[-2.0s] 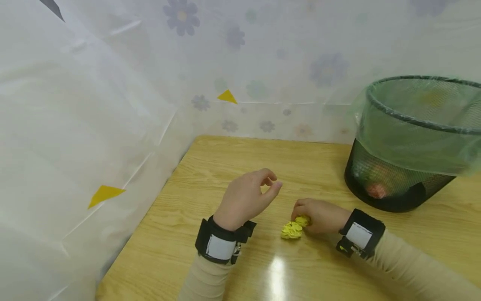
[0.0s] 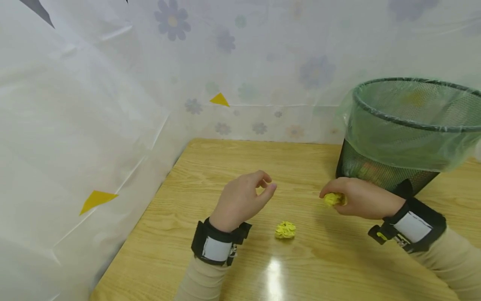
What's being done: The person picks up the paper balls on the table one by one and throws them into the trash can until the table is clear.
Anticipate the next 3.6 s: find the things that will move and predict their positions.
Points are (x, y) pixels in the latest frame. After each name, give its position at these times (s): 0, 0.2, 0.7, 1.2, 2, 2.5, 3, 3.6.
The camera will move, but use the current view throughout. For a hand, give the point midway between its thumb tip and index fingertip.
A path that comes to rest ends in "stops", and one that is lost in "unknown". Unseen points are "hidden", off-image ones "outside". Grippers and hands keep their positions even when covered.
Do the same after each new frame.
yellow crumpled paper ball: (334, 199) (336, 195) (341, 189) (343, 183) (349, 175) (355, 168) (368, 155) hidden
right hand: (329, 203) (331, 199) (334, 193) (336, 188) (342, 180) (347, 174) (362, 161) unknown

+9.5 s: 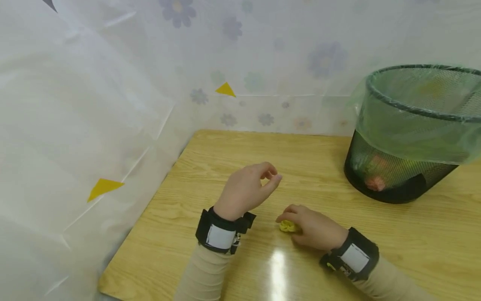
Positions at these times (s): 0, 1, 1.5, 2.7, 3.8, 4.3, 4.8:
yellow crumpled paper ball: (288, 226) (297, 224) (307, 217) (325, 207) (343, 188) (349, 184) (360, 177)
right hand: (287, 229) (294, 228) (302, 222) (321, 211) (338, 192) (343, 187) (353, 181)

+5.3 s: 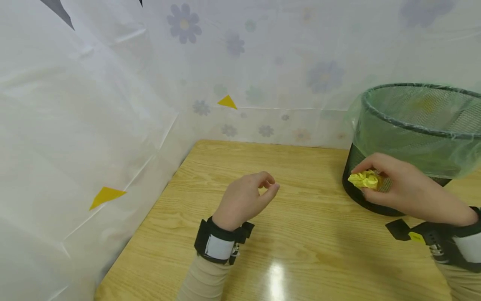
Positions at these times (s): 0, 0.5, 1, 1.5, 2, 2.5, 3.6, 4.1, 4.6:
yellow crumpled paper ball: (365, 180) (371, 176) (381, 170) (392, 158) (400, 150) (413, 136) (437, 105) (450, 94) hidden
right hand: (360, 183) (365, 181) (376, 174) (387, 162) (395, 153) (407, 137) (425, 102) (438, 91) unknown

